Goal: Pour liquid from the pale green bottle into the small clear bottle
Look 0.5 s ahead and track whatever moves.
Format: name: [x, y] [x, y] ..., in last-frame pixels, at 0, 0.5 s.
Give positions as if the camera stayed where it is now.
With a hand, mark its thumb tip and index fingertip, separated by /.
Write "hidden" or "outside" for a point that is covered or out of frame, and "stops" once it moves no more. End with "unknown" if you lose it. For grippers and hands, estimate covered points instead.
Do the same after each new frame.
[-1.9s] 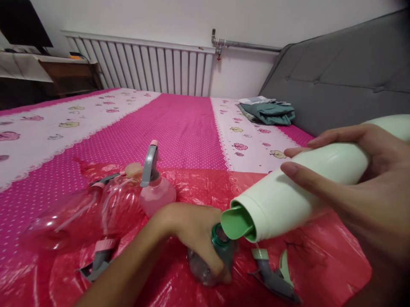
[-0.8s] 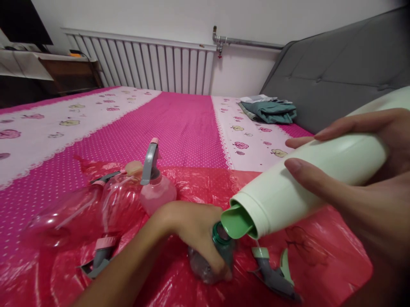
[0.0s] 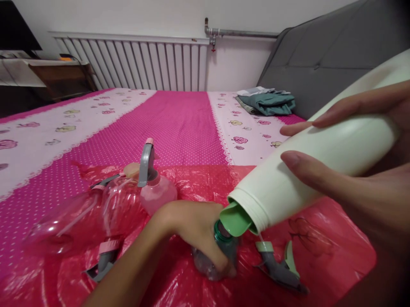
right hand: [281, 153]/[309, 125] [332, 94]/[321, 87]

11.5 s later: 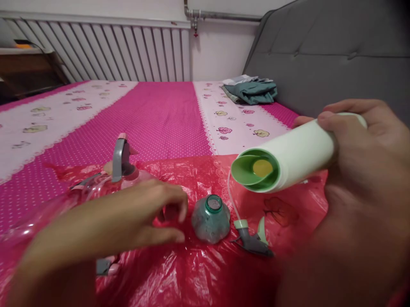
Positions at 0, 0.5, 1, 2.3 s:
pale green bottle with green spout: hidden [295, 154] [289, 154] [286, 141]
left hand: [185, 225]/[173, 216] [207, 238]/[217, 203] [203, 237]/[211, 192] [207, 235]/[220, 193]

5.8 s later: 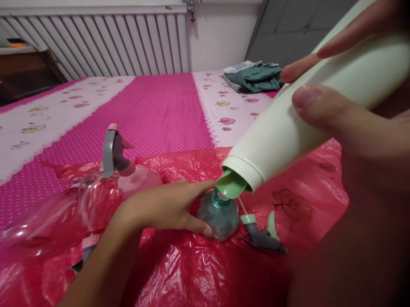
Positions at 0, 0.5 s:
pale green bottle with green spout: [314, 104] [305, 128]

